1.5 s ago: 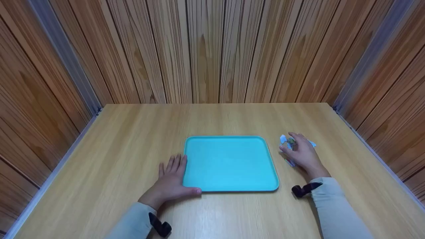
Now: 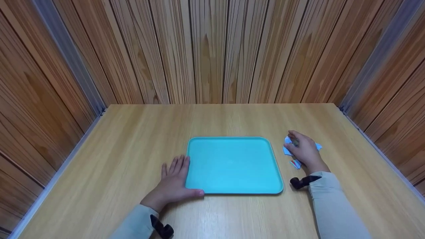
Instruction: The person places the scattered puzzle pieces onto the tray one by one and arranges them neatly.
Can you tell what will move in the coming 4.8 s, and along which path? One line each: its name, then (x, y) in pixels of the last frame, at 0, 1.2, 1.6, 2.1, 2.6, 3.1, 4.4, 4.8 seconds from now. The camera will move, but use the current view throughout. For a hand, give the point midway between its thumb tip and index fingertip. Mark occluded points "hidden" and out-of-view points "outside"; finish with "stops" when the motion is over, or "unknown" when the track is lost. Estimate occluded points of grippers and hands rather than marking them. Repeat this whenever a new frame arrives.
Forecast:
pale blue and white puzzle piece: (288, 141) (288, 141) (286, 140) (279, 138) (261, 140) (244, 143) (211, 151) (207, 150)
right hand: (290, 138) (290, 137) (287, 138) (278, 138) (261, 138) (243, 143) (207, 151) (203, 149)

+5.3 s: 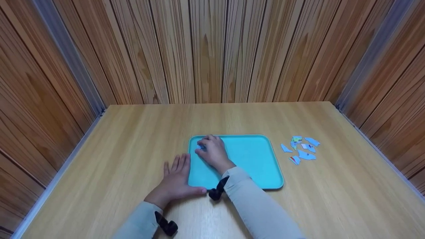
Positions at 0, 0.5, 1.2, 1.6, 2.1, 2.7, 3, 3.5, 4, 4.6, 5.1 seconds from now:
right hand: (199, 147) (201, 144) (253, 140) (282, 143) (300, 143) (300, 143) (294, 145) (286, 147) stops

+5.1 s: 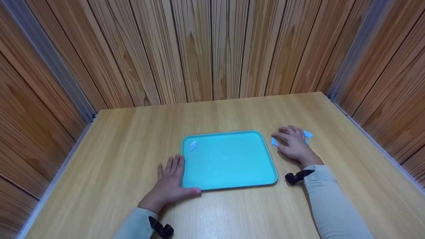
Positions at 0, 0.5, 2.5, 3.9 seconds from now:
plain blue triangular puzzle piece: (275, 142) (275, 141) (259, 133) (224, 140)
right hand: (279, 140) (280, 140) (262, 134) (227, 139)

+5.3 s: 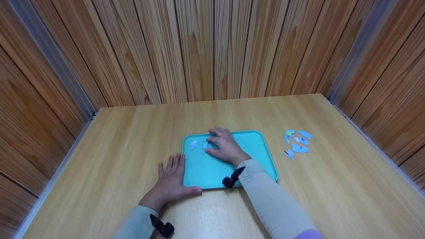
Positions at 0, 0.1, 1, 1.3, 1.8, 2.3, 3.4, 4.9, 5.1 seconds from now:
blue puzzle piece with red stripe: (289, 154) (289, 154) (289, 154) (289, 154) (289, 154) hidden (289, 154) (267, 144) (262, 143)
right hand: (208, 146) (208, 145) (207, 144) (213, 143) (249, 144) (278, 143) (291, 154) (269, 146) (263, 144)

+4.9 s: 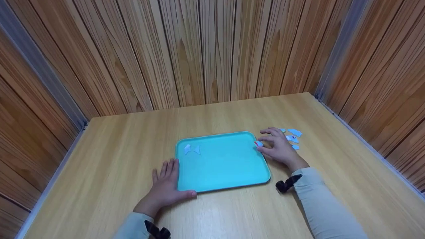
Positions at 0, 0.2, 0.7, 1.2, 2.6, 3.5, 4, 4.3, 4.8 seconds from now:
blue puzzle piece with red stripe: (258, 144) (253, 143) (243, 142) (236, 142) (211, 147) stops
right hand: (260, 145) (255, 144) (244, 144) (238, 143) (213, 149) stops

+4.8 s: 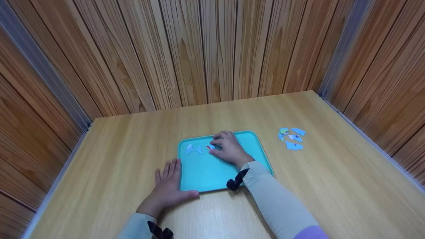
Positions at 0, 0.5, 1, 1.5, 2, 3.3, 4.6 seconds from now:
blue puzzle piece with green and yellow patch: (283, 133) (283, 133) (283, 133) (283, 133) (282, 133) (277, 135) (259, 129)
right hand: (213, 148) (216, 141) (252, 133) (279, 135) (285, 132) (281, 133) (262, 128)

